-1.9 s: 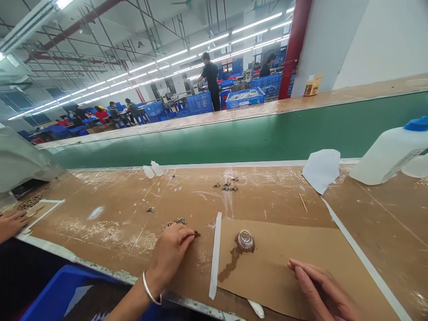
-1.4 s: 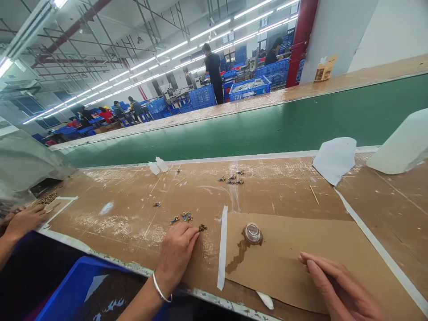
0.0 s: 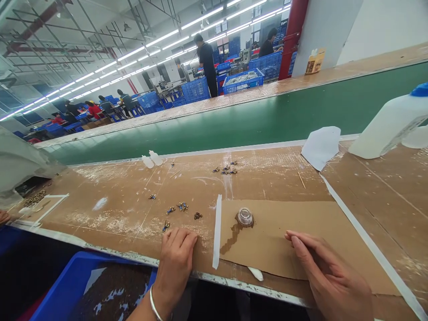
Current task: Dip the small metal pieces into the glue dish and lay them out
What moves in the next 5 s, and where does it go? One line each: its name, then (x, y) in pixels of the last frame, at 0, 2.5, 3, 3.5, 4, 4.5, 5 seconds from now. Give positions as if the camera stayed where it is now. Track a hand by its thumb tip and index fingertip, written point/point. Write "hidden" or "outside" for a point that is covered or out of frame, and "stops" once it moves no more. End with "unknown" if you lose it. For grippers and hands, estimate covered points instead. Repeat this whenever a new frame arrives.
small metal piece: (166, 226) hidden hidden hidden (206, 222) (239, 207) (251, 204)

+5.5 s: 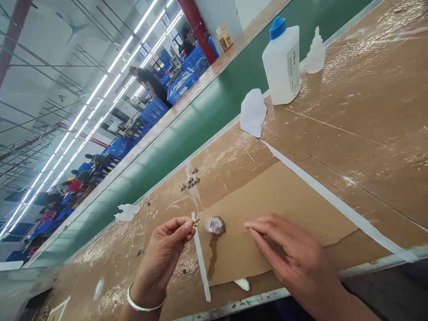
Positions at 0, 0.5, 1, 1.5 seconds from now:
small metal piece: (194, 226) (206, 220) (208, 219) (202, 220)
left hand: (191, 223)/(193, 224) (205, 222)/(204, 225) (207, 221)/(206, 223) (201, 226)/(198, 227)

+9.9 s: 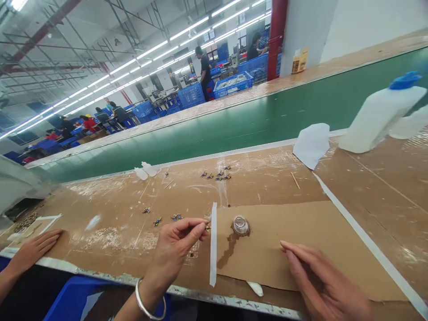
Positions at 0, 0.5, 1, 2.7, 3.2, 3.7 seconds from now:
small metal piece: (207, 226) (232, 220) (244, 216) (190, 254) stops
left hand: (205, 225)/(206, 223) (233, 224)/(227, 223) (243, 217)/(240, 220) (191, 254)/(185, 257) (192, 253)/(186, 257) (194, 251)/(188, 259)
right hand: (289, 260)/(282, 247) (303, 258)/(295, 244) (307, 259)/(302, 246) (294, 262)/(289, 245) unknown

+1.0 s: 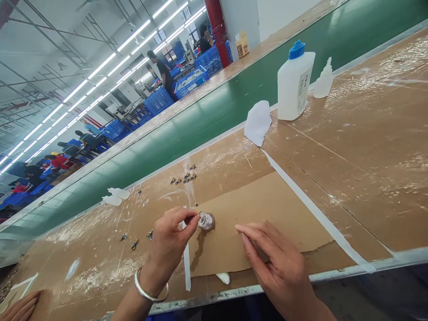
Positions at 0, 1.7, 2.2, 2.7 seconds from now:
small metal piece: (200, 215) (165, 269) stops
left hand: (198, 217)/(198, 219) (163, 269)/(162, 273) (165, 268)/(163, 273) (167, 265)/(165, 274)

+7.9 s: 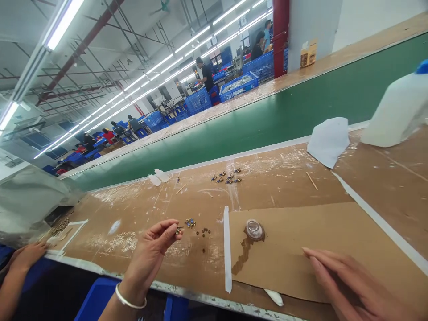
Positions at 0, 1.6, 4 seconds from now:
small metal piece: (179, 231) (263, 222) (207, 246)
left hand: (176, 227)/(176, 224) (266, 224)/(257, 226) (211, 245)/(203, 253)
right hand: (318, 274)/(310, 254) (341, 268)/(337, 255) (332, 275)/(321, 252)

